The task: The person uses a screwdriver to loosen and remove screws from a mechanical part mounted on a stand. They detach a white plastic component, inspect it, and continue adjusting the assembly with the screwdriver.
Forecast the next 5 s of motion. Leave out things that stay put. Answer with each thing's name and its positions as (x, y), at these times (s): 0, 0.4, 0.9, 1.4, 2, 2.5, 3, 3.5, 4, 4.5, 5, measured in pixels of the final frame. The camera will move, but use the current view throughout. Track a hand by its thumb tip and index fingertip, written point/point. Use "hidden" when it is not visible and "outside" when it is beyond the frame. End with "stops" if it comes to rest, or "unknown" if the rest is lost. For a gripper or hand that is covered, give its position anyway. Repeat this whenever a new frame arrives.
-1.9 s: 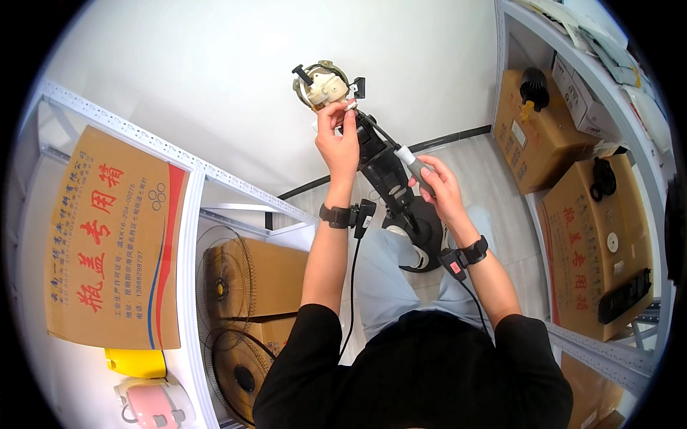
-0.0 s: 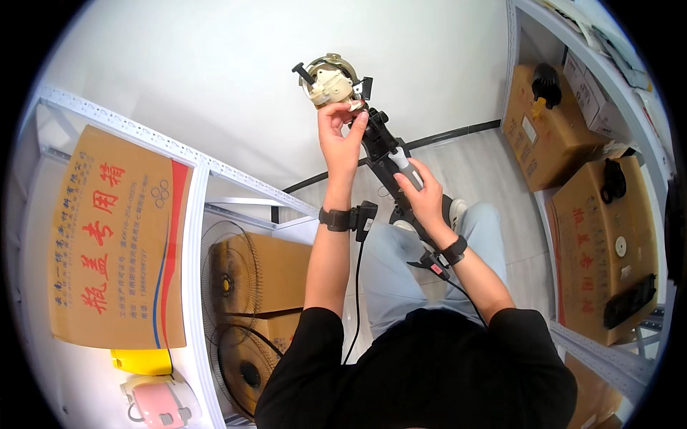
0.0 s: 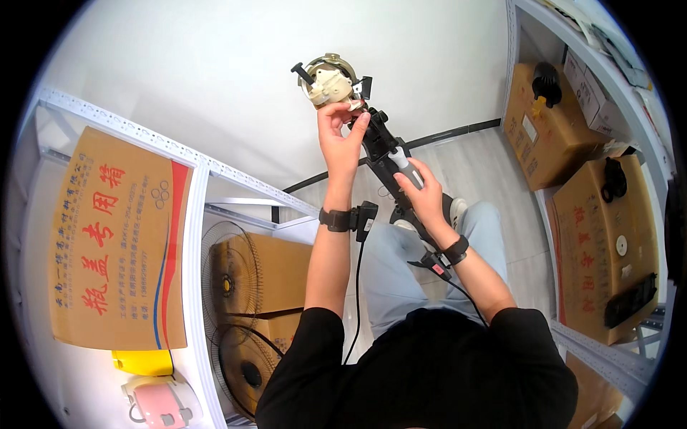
right hand: (399, 174)/(404, 163) (409, 170)/(396, 190) (408, 169)/(392, 189) (415, 170)/(398, 185) (417, 165)/(400, 171) (415, 165)/(397, 172) (425, 157)/(402, 166) (417, 160)/(398, 169) (413, 170)/(397, 180) (413, 174)/(398, 179) (409, 167)/(396, 171)

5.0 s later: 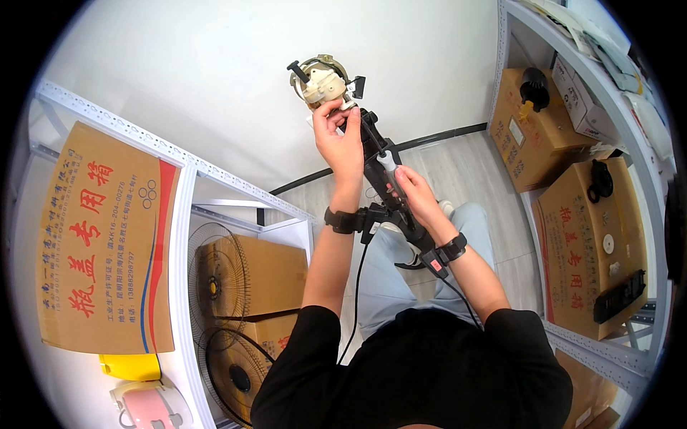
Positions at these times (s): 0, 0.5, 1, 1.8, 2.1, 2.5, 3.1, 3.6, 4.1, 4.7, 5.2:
gray-handled screwdriver: (386, 161) (400, 158) (414, 161) (472, 174) (502, 182) (495, 193) (487, 195) (420, 181) (344, 198) (317, 115) (315, 110)
cream plastic gearbox with black knob: (323, 86) (323, 86) (323, 86) (323, 86) (323, 86) (323, 86) (323, 86) (323, 86) (328, 85) (333, 86) (342, 87)
left hand: (357, 109)/(339, 103) (359, 114)/(343, 105) (402, 158)/(401, 136) (479, 182)/(472, 161) (512, 199)/(507, 177) (500, 205)/(499, 186) (494, 201)/(494, 191) (417, 158)/(429, 155) (332, 179)/(346, 174) (324, 101)/(317, 100) (323, 95)/(302, 69)
right hand: (398, 169)/(385, 173) (408, 169)/(394, 170) (419, 173)/(421, 158) (484, 184)/(481, 180) (550, 173)/(547, 170) (657, 163)/(656, 165) (655, 165)/(661, 166) (443, 106)/(442, 92) (335, 99)/(339, 71) (337, 96)/(342, 71) (344, 102)/(351, 72)

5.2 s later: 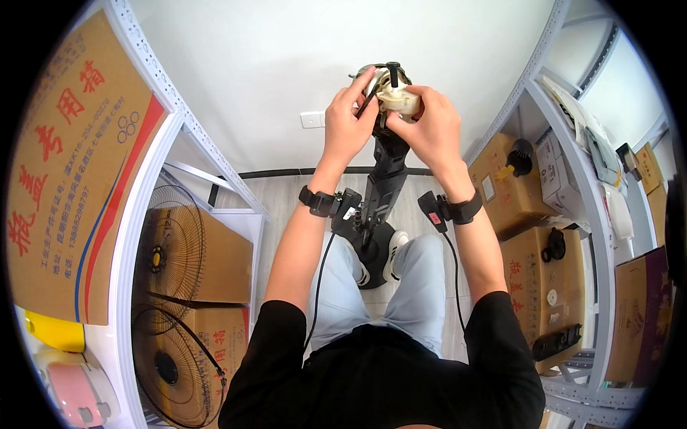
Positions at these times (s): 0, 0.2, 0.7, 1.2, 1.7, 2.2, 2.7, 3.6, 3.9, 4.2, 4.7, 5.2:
gray-handled screwdriver: (362, 108) (364, 106) (362, 101) (358, 91) (348, 104) (346, 108) (348, 111) (347, 112) (346, 110) (348, 110) (345, 111) (350, 118)
cream plastic gearbox with black knob: (399, 100) (403, 96) (398, 96) (403, 96) (398, 97) (393, 99) (396, 97) (388, 98) (383, 94) stops
left hand: (375, 98)/(371, 66) (378, 97)/(378, 70) (375, 98)/(371, 73) (382, 96)/(380, 69) (378, 99)/(377, 70) (375, 99)/(376, 68) (379, 99)/(376, 67) (371, 97)/(371, 66) (367, 95)/(368, 67) (371, 93)/(369, 65) (368, 95)/(367, 67) (391, 112)/(367, 64)
right hand: (394, 114)/(411, 91) (399, 109)/(413, 86) (394, 109)/(410, 86) (401, 109)/(415, 84) (391, 113)/(412, 87) (398, 89)/(417, 61) (390, 66)/(384, 57) (421, 101)/(427, 81) (424, 112)/(419, 96) (406, 120)/(419, 81) (398, 124)/(406, 118) (394, 124)/(404, 124)

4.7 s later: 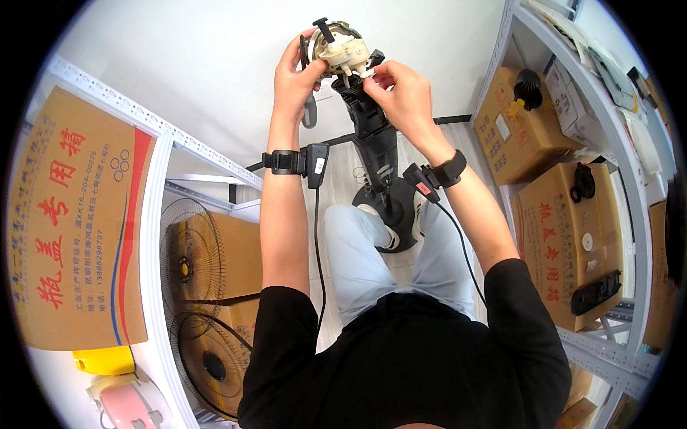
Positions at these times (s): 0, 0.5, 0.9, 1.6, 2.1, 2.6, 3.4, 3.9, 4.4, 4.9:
gray-handled screwdriver: (307, 84) (311, 90) (313, 92) (308, 96) (304, 106) (342, 127) (432, 37) (416, 65) (423, 38) (412, 56)
cream plastic gearbox with black knob: (346, 55) (341, 56) (339, 51) (326, 55) (332, 56) (342, 51) (326, 53) stops
small white plastic crank: (367, 74) (364, 77) (362, 73) (348, 79) (353, 77) stops
left hand: (323, 61)/(316, 33) (349, 71)/(313, 31) (358, 60)/(317, 33) (336, 64)/(311, 35) (334, 65)/(303, 40) (312, 50)/(303, 41) (344, 54)/(324, 29) (349, 52)/(329, 30) (347, 54)/(327, 31) (344, 56)/(323, 30)
right hand: (367, 80)/(374, 72) (361, 82)/(373, 79) (363, 77)/(373, 75) (354, 84)/(361, 79) (331, 129)/(337, 104) (343, 148)/(343, 123) (422, 1)/(418, 32) (396, 38)/(401, 64) (409, 2)/(407, 32) (391, 29)/(399, 55)

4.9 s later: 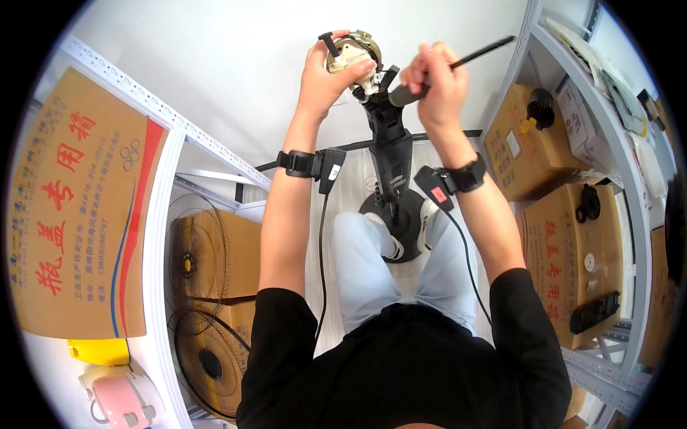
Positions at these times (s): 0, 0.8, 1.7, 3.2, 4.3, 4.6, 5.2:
gray-handled screwdriver: (438, 73) (411, 68) (469, 106) (472, 194) (498, 179) (490, 174) (515, 62)
cream plastic gearbox with black knob: (351, 59) (385, 58) (431, 95) (426, 186) (458, 184) (452, 186) (499, 101)
left hand: (369, 65)/(348, 37) (356, 48)/(363, 31) (346, 48)/(338, 27) (432, 202)/(413, 144) (468, 192)/(461, 158) (465, 203)/(449, 155) (534, 116)/(471, 59)
right hand: (420, 43)/(425, 71) (384, 71)/(396, 48) (446, 107)/(429, 82) (445, 199)/(442, 171) (479, 172)/(475, 164) (468, 173)/(460, 161) (491, 64)/(462, 56)

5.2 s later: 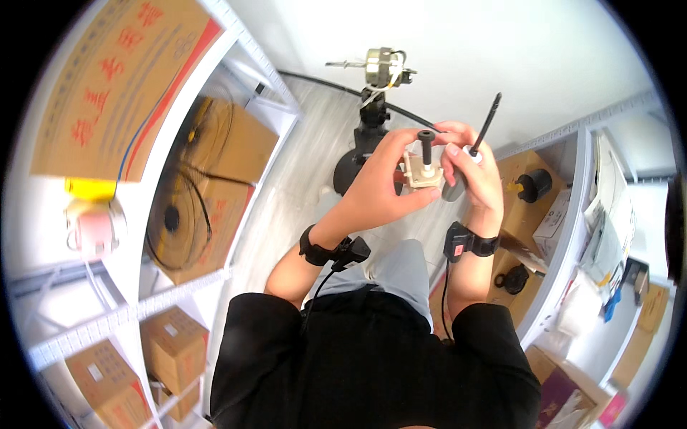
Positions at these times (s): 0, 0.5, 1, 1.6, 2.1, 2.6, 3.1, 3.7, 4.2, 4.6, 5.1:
gray-handled screwdriver: (472, 153) (461, 175) (338, 225) (280, 192) (307, 154) (323, 168) (317, 159) (291, 134) (359, 196) (382, 210) (420, 221)
cream plastic gearbox with black knob: (424, 172) (441, 221) (304, 251) (260, 198) (292, 160) (312, 171) (306, 161) (274, 130) (347, 174) (370, 186) (413, 195)
small white plastic crank: hidden hidden hidden hidden hidden (304, 210) (308, 207) (272, 118) (313, 181) (348, 210) (386, 201)
left hand: (432, 196)/(425, 137) (453, 241)/(438, 181) (316, 261)/(292, 228) (262, 196)/(255, 184) (280, 182)/(283, 187) (303, 207)/(300, 209) (307, 206)/(306, 207) (266, 120)/(271, 116) (303, 182)/(310, 172) (342, 212)/(344, 200) (380, 207)/(381, 193)
right hand: (447, 145)/(438, 125) (436, 186)/(425, 160) (316, 228)/(310, 222) (264, 205)/(265, 194) (292, 161)/(297, 157) (314, 170)/(315, 169) (310, 159)/(311, 161) (274, 132)/(281, 129) (361, 181)/(347, 167) (389, 196)/(373, 180) (414, 204)/(415, 198)

